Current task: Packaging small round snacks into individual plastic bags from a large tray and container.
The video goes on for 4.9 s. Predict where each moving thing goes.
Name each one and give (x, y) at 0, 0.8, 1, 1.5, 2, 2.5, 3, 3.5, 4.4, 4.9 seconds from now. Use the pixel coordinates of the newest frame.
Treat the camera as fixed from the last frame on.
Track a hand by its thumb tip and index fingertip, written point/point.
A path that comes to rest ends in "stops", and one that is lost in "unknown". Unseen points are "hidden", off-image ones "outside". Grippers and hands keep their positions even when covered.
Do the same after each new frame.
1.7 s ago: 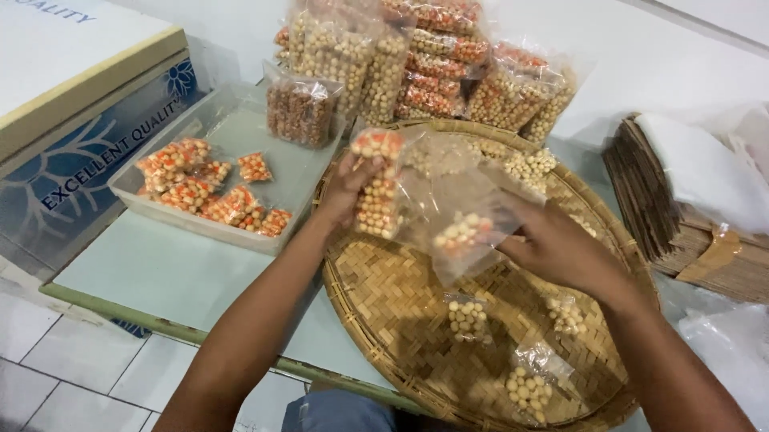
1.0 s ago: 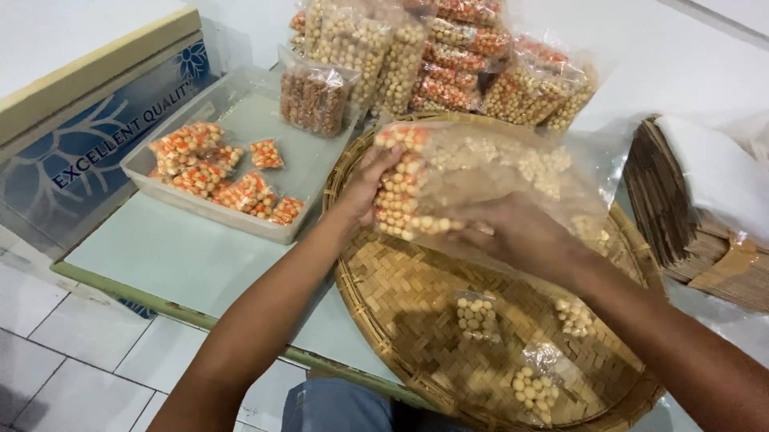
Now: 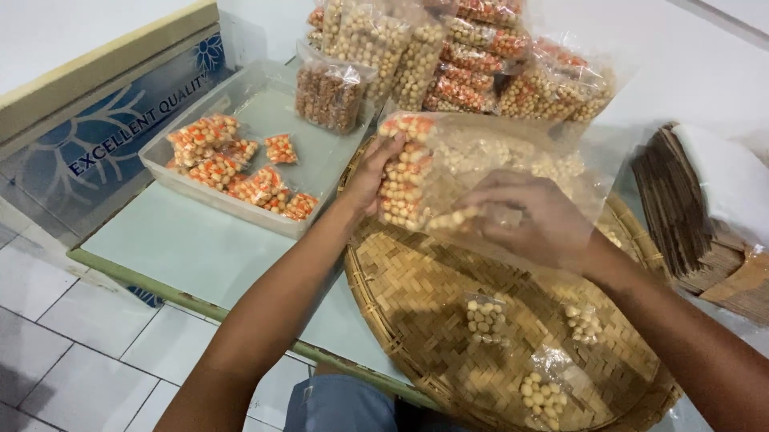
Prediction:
large clear plastic bag of snack packets: (481, 186) (487, 191) (487, 191) (486, 191) (484, 190) (486, 194) (485, 192) (490, 194) (485, 190) (464, 145)
small packet of orange and cream snacks: (452, 220) (457, 218) (456, 219) (441, 218) (432, 218) (444, 219) (433, 216) (478, 209) (434, 226) (418, 198)
left hand: (405, 135)/(416, 130) (410, 136)/(419, 137) (409, 138)/(417, 137) (408, 140)/(417, 135) (407, 139)/(416, 132) (406, 144)/(413, 136) (408, 134)/(419, 137) (412, 140)/(424, 140) (401, 133)/(416, 132) (372, 92)/(395, 95)
right hand: (480, 226)/(454, 196) (467, 209)/(459, 180) (460, 226)/(455, 181) (448, 233)/(434, 203) (438, 237)/(416, 193) (460, 225)/(464, 237) (450, 239)/(427, 188) (475, 232)/(459, 153) (446, 231)/(423, 213) (443, 199)/(419, 189)

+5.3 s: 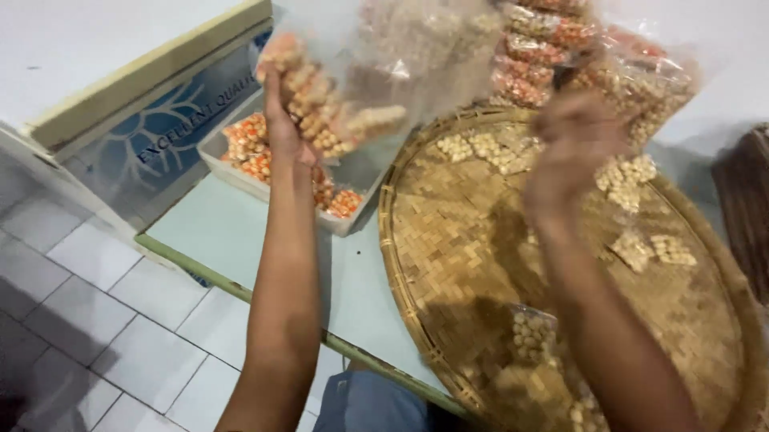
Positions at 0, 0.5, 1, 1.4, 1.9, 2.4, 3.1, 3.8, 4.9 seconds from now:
large clear plastic bag of snack packets: (367, 72) (301, 47) (312, 38) (380, 52) (447, 116) (499, 146) (500, 164) (341, 60) (360, 65)
small packet of orange and cream snacks: (375, 120) (312, 90) (325, 90) (385, 120) (428, 183) (449, 208) (441, 207) hidden hidden
small packet of orange and cream snacks: (325, 147) (324, 146) (366, 107) (549, 83) (562, 152) (457, 192) (445, 197) hidden hidden
small packet of orange and cream snacks: (308, 182) (308, 182) (308, 182) (308, 182) (308, 182) (308, 182) (308, 182) (308, 182) (514, 206)
left hand: (272, 68)/(309, 60) (203, 65)/(243, 56) (210, 57)/(256, 51) (277, 50)/(329, 53) (355, 93)/(393, 92) (406, 105)/(419, 103) (403, 105)/(415, 101) (239, 76)/(272, 59) (272, 76)/(301, 53)
right hand: (561, 125)/(542, 127) (320, 146)/(319, 120) (348, 131)/(361, 104) (531, 82)/(543, 65) (538, 179)/(523, 150) (471, 204)/(449, 182) (461, 217)/(441, 189) (477, 159)/(460, 167) (512, 217)/(538, 166)

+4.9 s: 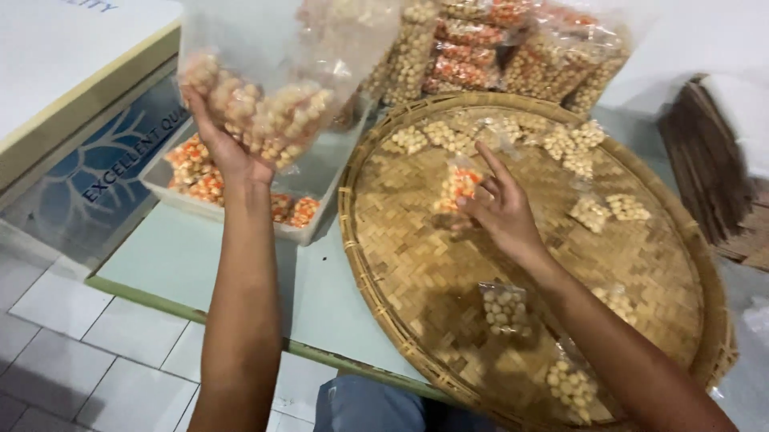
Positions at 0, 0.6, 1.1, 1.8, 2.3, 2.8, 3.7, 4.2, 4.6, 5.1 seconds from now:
large clear plastic bag of snack packets: (286, 70) (416, 118) (458, 180) (453, 167) (373, 98) (265, 62) (280, 63) (398, 89) (405, 100) (407, 103)
small packet of orange and cream snacks: (459, 188) (609, 209) (466, 183) (407, 184) (351, 129) (246, 86) hidden hidden hidden hidden
small packet of orange and cream snacks: (303, 211) (303, 211) (303, 211) (303, 211) (303, 211) (303, 211) (359, 174) (489, 214) (518, 213) (520, 220)
left hand: (190, 94)/(224, 65) (317, 108)/(351, 104) (366, 131)/(380, 121) (349, 115)/(368, 111) (254, 89)/(294, 85) (150, 86)/(192, 69) (167, 84)/(222, 71) (305, 93)/(348, 92) (325, 107)/(361, 104) (325, 106)/(360, 103)
right hand: (460, 199)/(479, 146) (613, 231)/(621, 187) (481, 196)/(464, 179) (421, 198)/(387, 166) (487, 66)/(469, 61) (319, 191)/(315, 193) (351, 207)/(362, 160) (476, 245)/(493, 188) (507, 226)/(526, 182) (512, 219)/(531, 182)

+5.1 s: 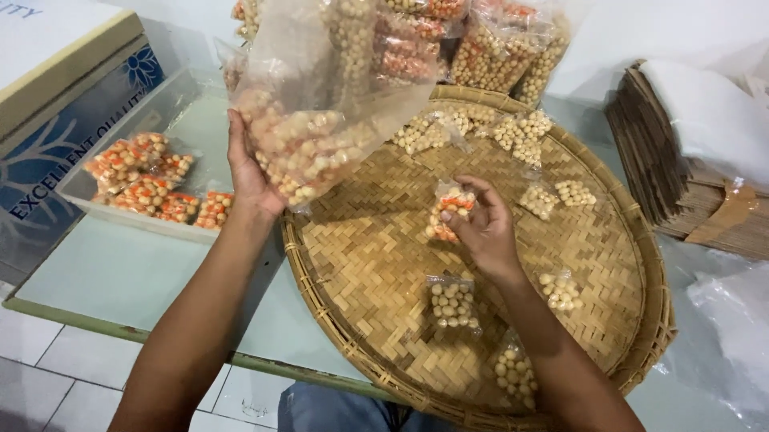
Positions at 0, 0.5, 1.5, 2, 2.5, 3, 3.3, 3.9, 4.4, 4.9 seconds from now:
large clear plastic bag of snack packets: (327, 98) (335, 115) (338, 118) (344, 120) (346, 120) stops
small packet of orange and cream snacks: (452, 212) (452, 217) (448, 222) (439, 223) stops
left hand: (231, 105)/(281, 100) (239, 108)/(290, 106) (244, 108)/(292, 107) (247, 112)/(297, 111) (253, 109)/(300, 109) stops
right hand: (443, 213)/(461, 174) (443, 219)/(482, 157) (437, 229)/(459, 169) (434, 229)/(436, 209) (447, 223)/(460, 180) (447, 208)/(444, 202) (455, 206)/(460, 202) (437, 227)/(466, 179) (436, 226)/(439, 199) (439, 228)/(449, 191)

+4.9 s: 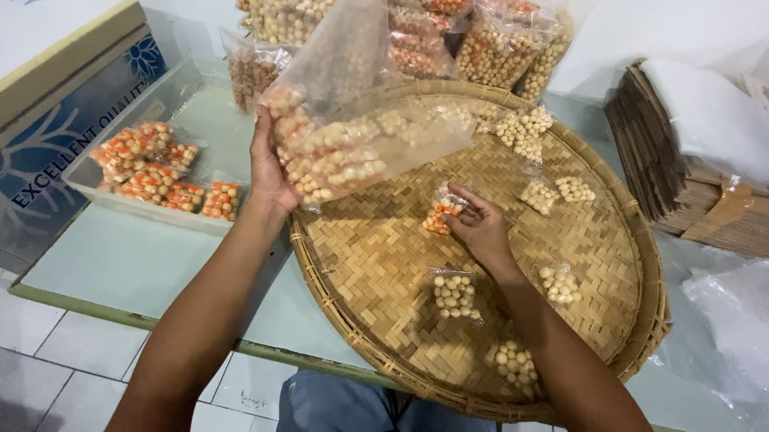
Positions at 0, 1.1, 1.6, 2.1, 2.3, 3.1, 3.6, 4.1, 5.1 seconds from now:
large clear plastic bag of snack packets: (358, 113) (358, 115) (359, 114) (360, 114) (359, 114) (388, 142) (397, 164) (399, 158) (344, 113)
small packet of orange and cream snacks: (442, 214) (440, 222) (444, 219) (440, 220) (438, 219) (548, 151) (419, 172) (361, 159) (300, 124)
left hand: (266, 102)/(310, 104) (264, 102)/(307, 105) (262, 102)/(307, 106) (265, 103)/(309, 107) (265, 104)/(310, 106) (280, 121)/(321, 119) (296, 129)/(322, 128) (297, 121)/(324, 120) (210, 92)/(263, 83)
right hand: (443, 221)/(453, 184) (447, 226)/(434, 199) (446, 229)/(442, 192) (432, 229)/(436, 197) (428, 229)/(430, 204) (544, 141)/(542, 121) (410, 185)/(399, 154) (373, 185)/(358, 152) (311, 143)/(264, 92)

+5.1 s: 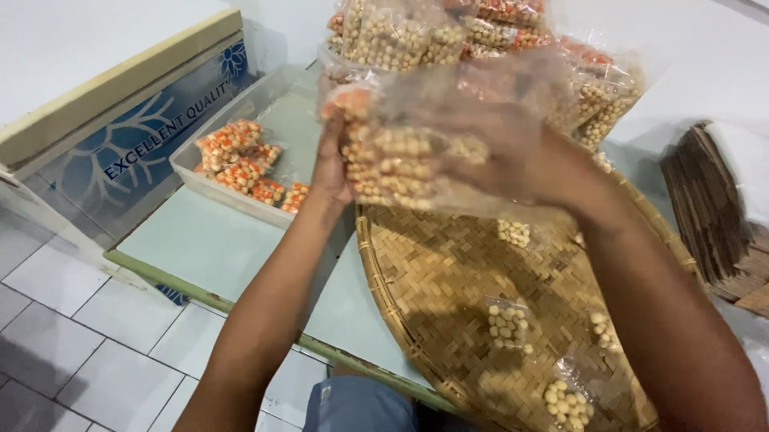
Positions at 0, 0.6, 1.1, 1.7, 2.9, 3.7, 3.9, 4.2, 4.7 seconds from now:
large clear plastic bag of snack packets: (445, 138) (329, 74) (312, 73) (334, 72) (375, 94) (375, 96) (376, 96) (377, 96) (384, 110)
small packet of orange and cream snacks: (402, 143) (297, 87) hidden hidden hidden hidden hidden hidden hidden
small packet of orange and cream snacks: (296, 197) (296, 197) (300, 203) (409, 187) (489, 245) (500, 242) (497, 245) (493, 248) (504, 239)
left hand: (337, 105)/(372, 102) (207, 88)/(249, 70) (200, 80)/(245, 67) (231, 79)/(281, 67) (300, 98)/(316, 77) (299, 98)/(311, 76) (299, 98)/(312, 77) (294, 98)/(301, 79) (299, 90)/(341, 83)
right hand: (441, 164)/(407, 114) (349, 197)/(339, 193) (302, 210)/(313, 191) (412, 199)/(421, 155) (491, 251)/(487, 224) (501, 254)/(501, 213) (496, 255)/(497, 218) (488, 254)/(491, 223) (500, 250)/(513, 221)

